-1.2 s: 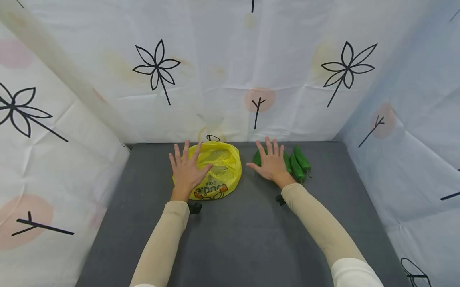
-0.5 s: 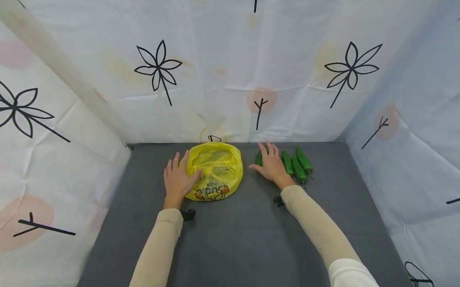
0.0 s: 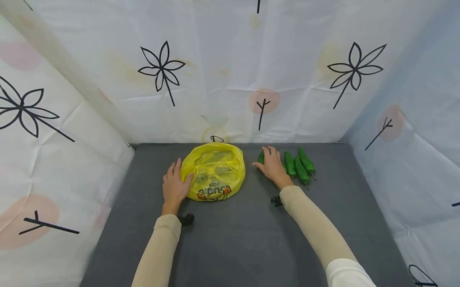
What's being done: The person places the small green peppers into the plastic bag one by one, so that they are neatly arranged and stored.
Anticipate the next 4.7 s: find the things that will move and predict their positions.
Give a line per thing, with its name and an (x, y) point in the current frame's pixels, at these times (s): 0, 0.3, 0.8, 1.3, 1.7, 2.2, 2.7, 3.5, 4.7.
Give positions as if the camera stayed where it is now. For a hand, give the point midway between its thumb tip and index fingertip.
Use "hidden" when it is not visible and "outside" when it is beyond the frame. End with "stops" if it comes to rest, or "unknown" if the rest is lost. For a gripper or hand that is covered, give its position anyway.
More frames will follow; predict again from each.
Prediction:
small green pepper: (261, 159) (261, 159) (259, 159) (259, 158) (259, 157) (260, 153) (254, 150) (234, 150) (210, 161)
left hand: (184, 166) (180, 171) (175, 175) (176, 177) stops
right hand: (257, 155) (258, 155) (258, 156) (258, 156) (258, 155) (258, 151) (254, 149) (233, 147) (208, 158)

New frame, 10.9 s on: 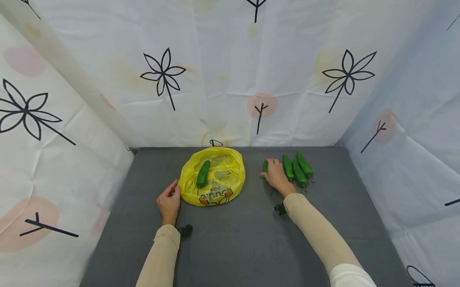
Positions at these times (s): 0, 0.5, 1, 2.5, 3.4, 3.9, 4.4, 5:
small green pepper: (265, 168) (263, 172) (262, 173) (240, 149) (221, 157) (215, 163) (212, 166) (210, 170)
right hand: (263, 166) (259, 169) (258, 168) (237, 146) (218, 154) (212, 162) (210, 164) (208, 167)

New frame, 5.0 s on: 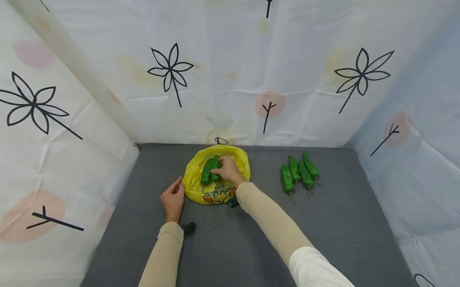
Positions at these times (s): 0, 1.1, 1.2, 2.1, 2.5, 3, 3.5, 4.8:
right hand: (213, 165) (214, 165) (213, 164) (213, 156) (218, 158) (227, 160) unknown

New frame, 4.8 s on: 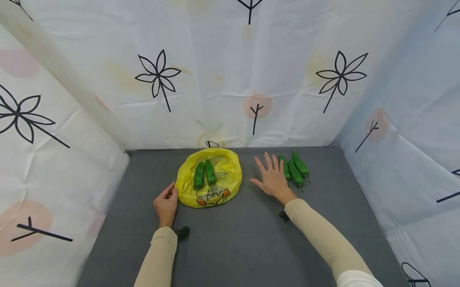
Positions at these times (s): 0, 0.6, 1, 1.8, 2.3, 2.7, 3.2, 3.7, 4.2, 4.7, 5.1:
small green pepper: (276, 177) (276, 177) (276, 177) (271, 174) (268, 175) (265, 172) (260, 168) (252, 164) (244, 160) (236, 158) (230, 158)
right hand: (253, 169) (266, 172) (269, 172) (269, 174) (265, 173) (263, 167) (260, 162) (251, 157) (243, 154) (235, 151) (228, 153)

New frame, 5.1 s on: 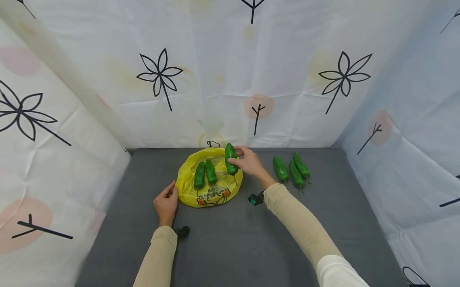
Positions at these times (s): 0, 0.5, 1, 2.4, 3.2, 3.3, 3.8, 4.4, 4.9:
small green pepper: (231, 159) (223, 160) (220, 164) (216, 171) stops
right hand: (229, 153) (222, 156) (218, 160) (215, 167) (213, 164) (212, 163) (214, 165) (222, 164) unknown

